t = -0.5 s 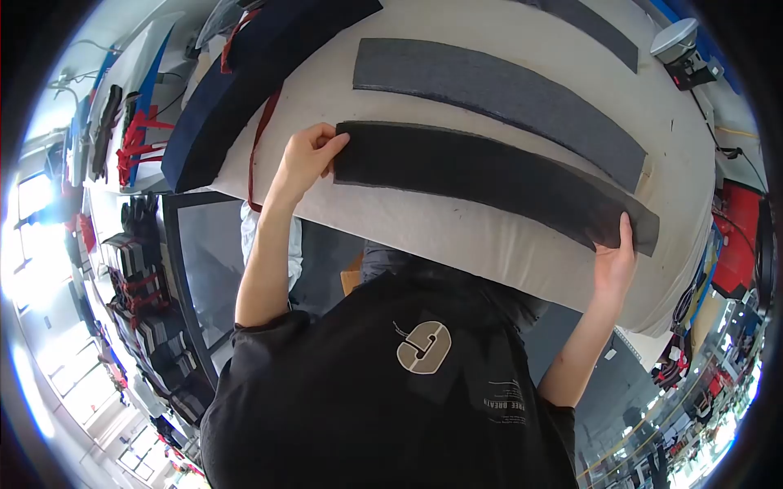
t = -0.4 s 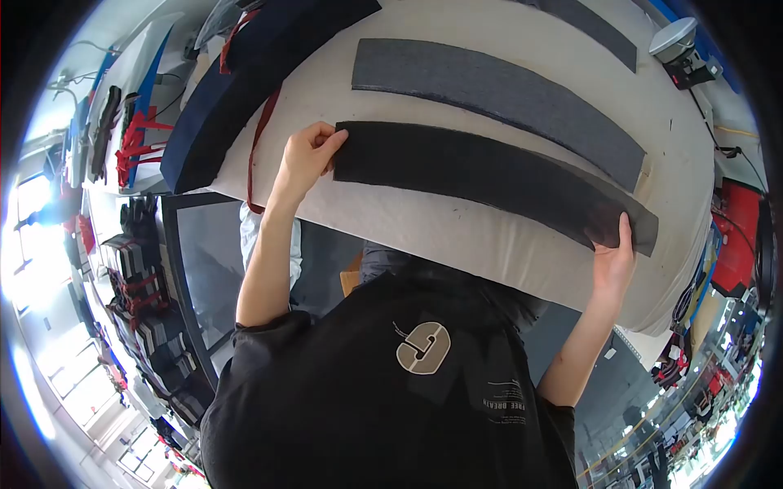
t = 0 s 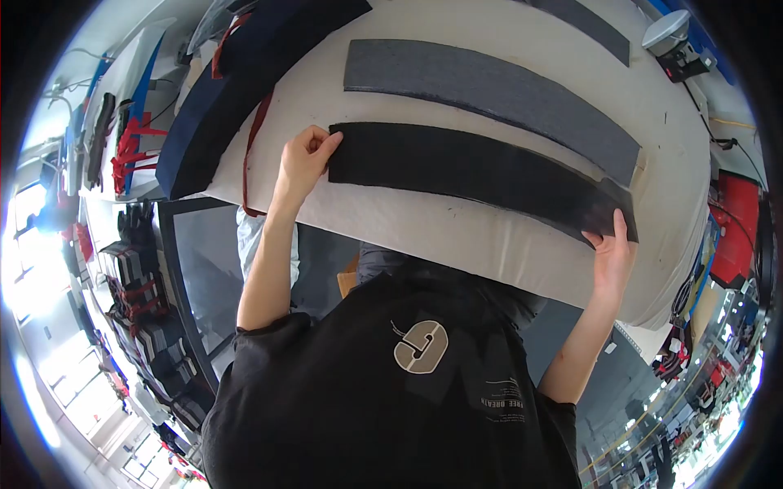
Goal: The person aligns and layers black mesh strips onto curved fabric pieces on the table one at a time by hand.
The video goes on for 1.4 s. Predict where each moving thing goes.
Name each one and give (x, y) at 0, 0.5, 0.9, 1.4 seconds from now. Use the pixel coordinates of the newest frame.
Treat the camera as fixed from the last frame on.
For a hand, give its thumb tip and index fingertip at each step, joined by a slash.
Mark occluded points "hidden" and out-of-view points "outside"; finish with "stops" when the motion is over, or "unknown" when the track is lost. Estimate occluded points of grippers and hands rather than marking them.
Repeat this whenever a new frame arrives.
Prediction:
right hand: (618, 212)/(611, 202) (613, 227)/(609, 236) (612, 232)/(610, 245) (620, 228)/(618, 234)

